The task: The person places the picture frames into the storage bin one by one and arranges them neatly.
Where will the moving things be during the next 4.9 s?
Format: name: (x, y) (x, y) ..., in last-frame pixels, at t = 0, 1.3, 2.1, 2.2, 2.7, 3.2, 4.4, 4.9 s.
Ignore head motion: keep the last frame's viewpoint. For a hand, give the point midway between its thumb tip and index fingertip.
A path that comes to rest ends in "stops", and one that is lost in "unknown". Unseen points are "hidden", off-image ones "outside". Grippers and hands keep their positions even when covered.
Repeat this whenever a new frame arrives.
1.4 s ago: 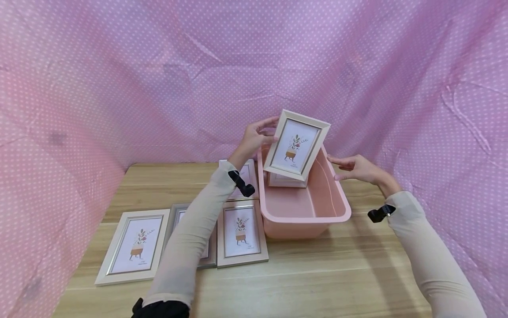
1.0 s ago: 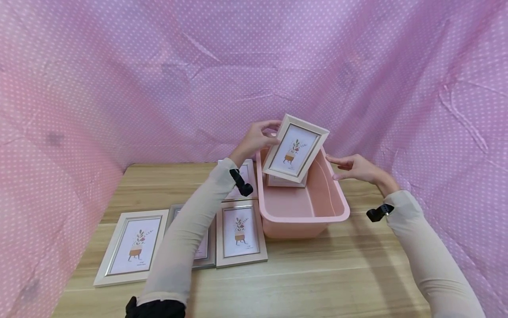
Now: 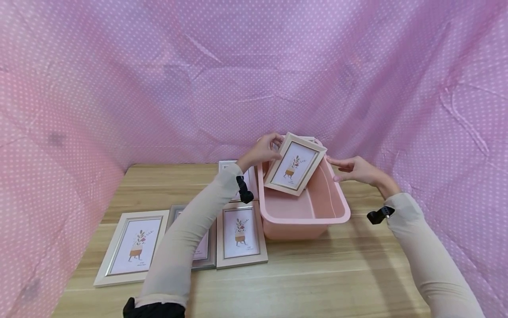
left hand: (282, 150) (278, 145) (280, 145) (280, 145) (277, 144) (276, 141) (247, 137) (227, 156)

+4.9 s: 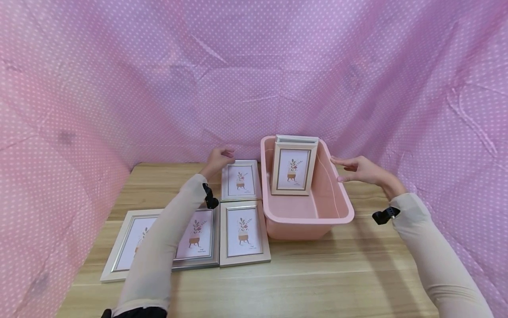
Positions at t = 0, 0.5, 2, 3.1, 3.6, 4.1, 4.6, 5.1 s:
white picture frame: (241, 180) (241, 180) (241, 179) (242, 177) (242, 174) (242, 172) stops
left hand: (232, 156) (222, 164) (222, 171) (224, 168) (225, 164) (224, 158) (220, 156) (219, 155)

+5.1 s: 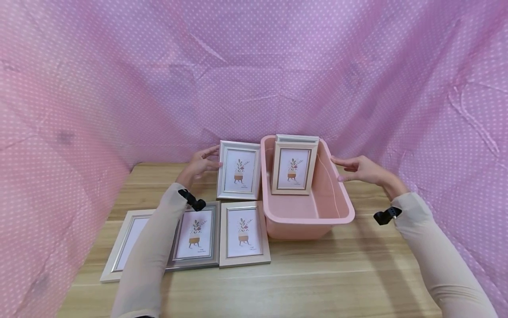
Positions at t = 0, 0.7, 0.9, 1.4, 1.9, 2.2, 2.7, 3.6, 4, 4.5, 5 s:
white picture frame: (239, 170) (237, 169) (235, 168) (229, 163) (227, 150) (226, 138) (235, 122) (281, 117) (295, 127) (301, 140) (300, 149)
left hand: (218, 155) (217, 153) (214, 153) (207, 148) (200, 136) (197, 124) (205, 106) (252, 98) (269, 107) (278, 120) (280, 128)

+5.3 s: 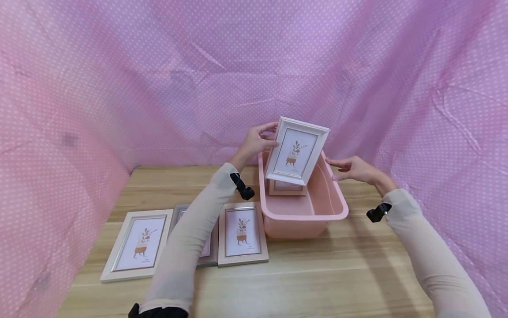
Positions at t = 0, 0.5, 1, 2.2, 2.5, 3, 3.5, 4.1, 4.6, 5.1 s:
white picture frame: (296, 151) (297, 160) (295, 161) (294, 168) (293, 171) (293, 175) (292, 176) stops
left hand: (278, 133) (283, 140) (282, 143) (283, 150) (283, 149) (282, 151) (278, 153) (279, 152) (278, 151) (274, 147)

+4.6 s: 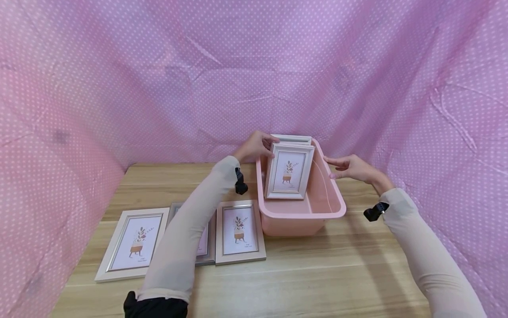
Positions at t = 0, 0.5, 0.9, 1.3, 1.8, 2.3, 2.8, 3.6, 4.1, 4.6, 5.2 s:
cream picture frame: (240, 231) (240, 231) (240, 231) (240, 231) (240, 231) (240, 231) (240, 231) (239, 231) (239, 231) (238, 223) (238, 219)
left hand: (276, 149) (271, 145) (269, 142) (266, 141) (251, 148) (235, 179) (225, 199) (224, 207) (226, 207) (226, 201) (226, 195)

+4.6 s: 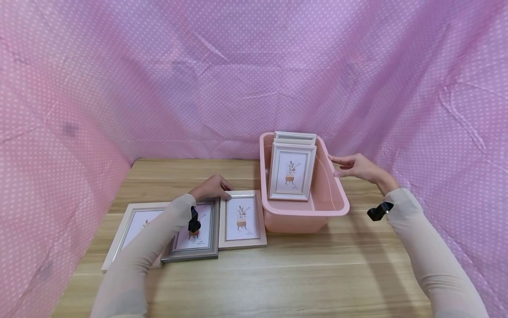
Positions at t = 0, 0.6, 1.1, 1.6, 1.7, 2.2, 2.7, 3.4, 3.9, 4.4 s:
cream picture frame: (241, 218) (242, 215) (242, 213) (241, 212) (241, 212) (241, 210) (240, 203) (237, 192) (232, 183) (230, 173)
left hand: (230, 197) (230, 191) (228, 187) (229, 186) (229, 186) (228, 182) (225, 177) (220, 167) (213, 159) (208, 148)

